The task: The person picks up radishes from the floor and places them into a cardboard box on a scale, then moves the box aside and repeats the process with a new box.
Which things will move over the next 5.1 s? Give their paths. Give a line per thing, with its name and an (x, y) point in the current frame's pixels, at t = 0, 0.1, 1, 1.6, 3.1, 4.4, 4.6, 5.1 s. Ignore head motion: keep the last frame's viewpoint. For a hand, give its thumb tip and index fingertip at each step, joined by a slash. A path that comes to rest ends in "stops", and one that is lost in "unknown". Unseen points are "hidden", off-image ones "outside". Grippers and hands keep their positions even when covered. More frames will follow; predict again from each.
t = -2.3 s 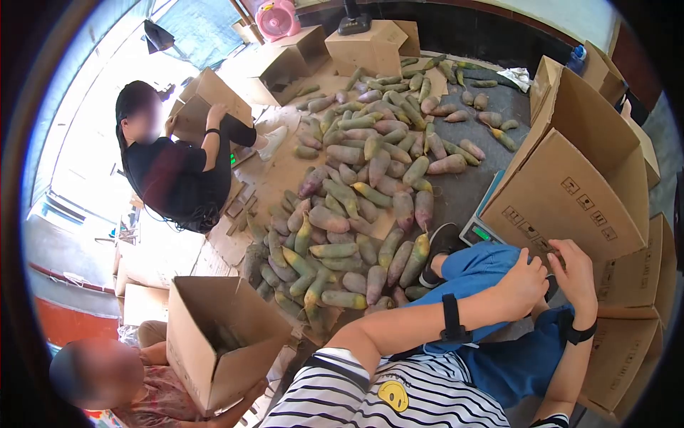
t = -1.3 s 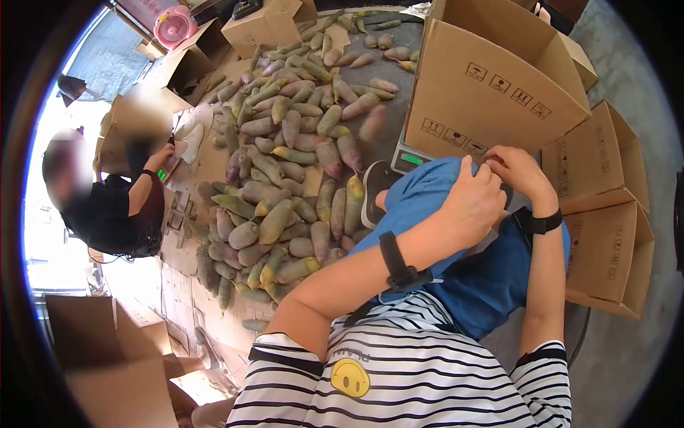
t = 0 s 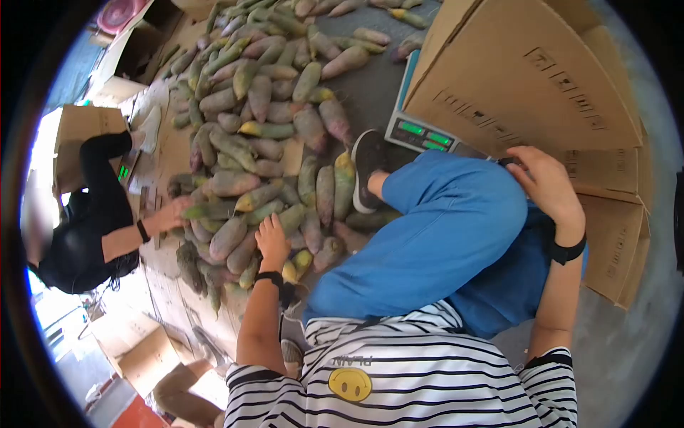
thick green radish: (289, 219) (289, 218) (302, 159) hidden hidden hidden hidden hidden
left hand: (286, 238)/(274, 215) (289, 237)/(275, 213) (319, 177)/(291, 157) (604, 31)/outside (330, 176)/(319, 167) (550, 212)/(568, 179) (496, 216)/(524, 194) (489, 218)/(508, 187)
right hand: (516, 166)/(516, 152) (517, 166)/(516, 151) (604, 90)/(630, 70) (597, 97)/(611, 86) (602, 93)/(600, 96) (610, 110)/(610, 113) (593, 105)/(597, 104) (611, 325)/(627, 336)

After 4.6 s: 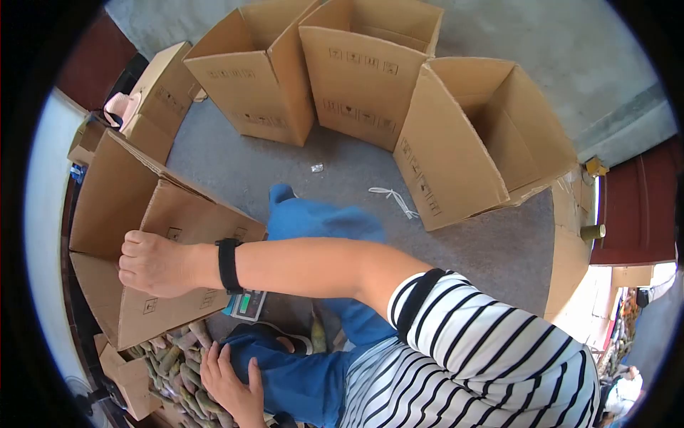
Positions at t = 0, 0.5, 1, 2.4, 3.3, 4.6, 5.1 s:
open empty cardboard box: (479, 141) (479, 141) (504, 144) (422, 147) stops
left hand: (245, 364)/(223, 348) (244, 375)/(220, 364) (239, 375)/(218, 366) (224, 409)/(209, 399) (323, 381)/(322, 393) (246, 370)/(238, 371) (291, 357)/(275, 361)
right hand: (142, 284)/(139, 276) (416, 113)/(436, 68) (528, 114)/(533, 113) (289, 135)/(256, 121) (132, 270)/(112, 257) (141, 271)/(118, 269) (135, 268)/(121, 252)

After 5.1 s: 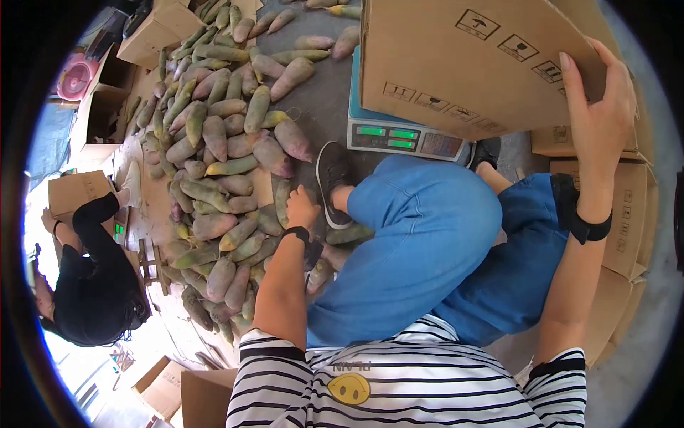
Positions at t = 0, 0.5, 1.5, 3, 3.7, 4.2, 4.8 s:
long pale green radish: hidden hidden hidden (298, 162) (295, 159) (269, 113) hidden
left hand: (318, 206)/(300, 187) (318, 224)/(303, 203) (418, 95)/(397, 43) (310, 262)/(299, 254) (320, 164)/(314, 171) (287, 171)/(265, 138) (315, 162)/(307, 148)
right hand: (568, 53)/(587, 39) (568, 57)/(590, 43) (584, 73)/(599, 50) (569, 54)/(582, 28) (566, 51)/(581, 26) (571, 61)/(585, 34) (570, 62)/(584, 35)

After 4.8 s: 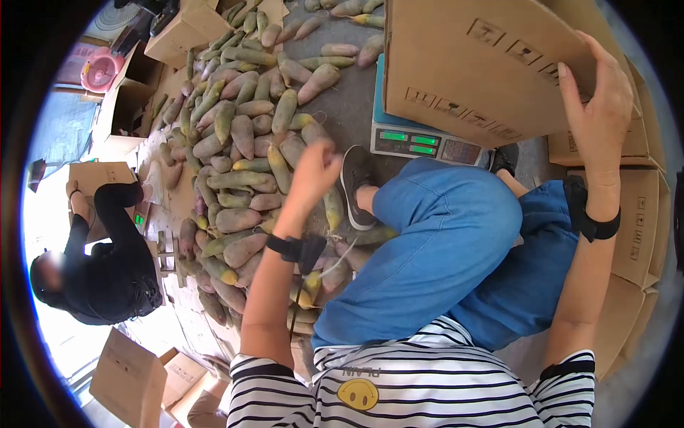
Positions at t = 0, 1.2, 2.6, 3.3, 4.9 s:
tapered green radish: (332, 205) (292, 78) hidden hidden hidden
left hand: (340, 160)/(333, 147) (311, 125)/(296, 103) (371, 248)/(366, 223) (282, 225)/(281, 205) (413, 21)/outside
right hand: (571, 63)/(582, 35) (573, 69)/(592, 43) (558, 56)/(584, 32) (565, 62)/(587, 36) (579, 75)/(593, 45)

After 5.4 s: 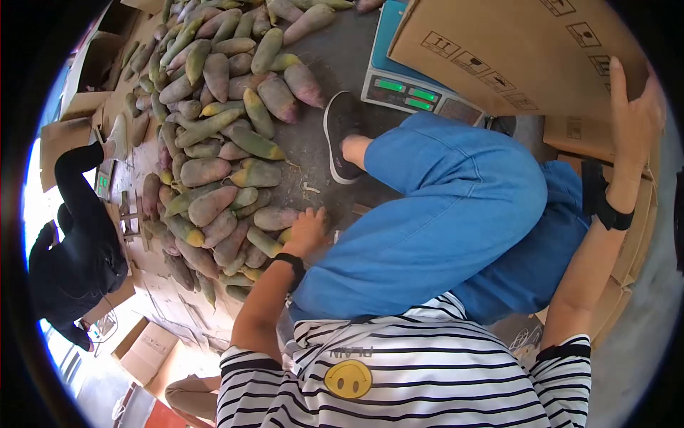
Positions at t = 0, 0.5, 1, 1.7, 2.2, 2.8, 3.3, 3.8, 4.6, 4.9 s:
plump pink-green radish: (315, 230) (309, 211) hidden hidden hidden hidden hidden hidden hidden hidden
slender green and yellow radish: (264, 242) (264, 242) (264, 242) (264, 242) (264, 242) (271, 243) (290, 31) hidden hidden hidden
left hand: (326, 239)/(320, 210) (315, 218)/(298, 198) unknown

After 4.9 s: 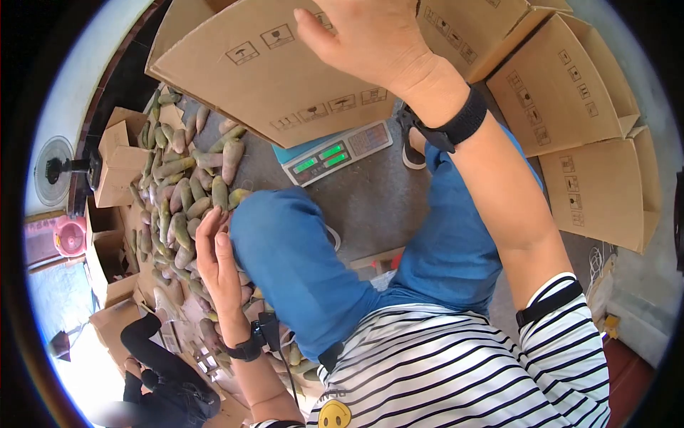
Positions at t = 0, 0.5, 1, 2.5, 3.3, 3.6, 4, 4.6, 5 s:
green radish with yellow tip: (255, 263) (255, 263) (255, 263) (255, 263) (255, 263) (255, 263) (255, 263) (254, 264) (66, 139)
left hand: (226, 233)/(219, 210) (285, 269)/(277, 263) (274, 290)/(263, 285) unknown
right hand: (309, 6)/outside (241, 297)/(252, 260) (289, 342)/(300, 320) (306, 12)/outside (304, 22)/outside (287, 31)/outside (297, 17)/outside (302, 17)/outside (309, 19)/outside

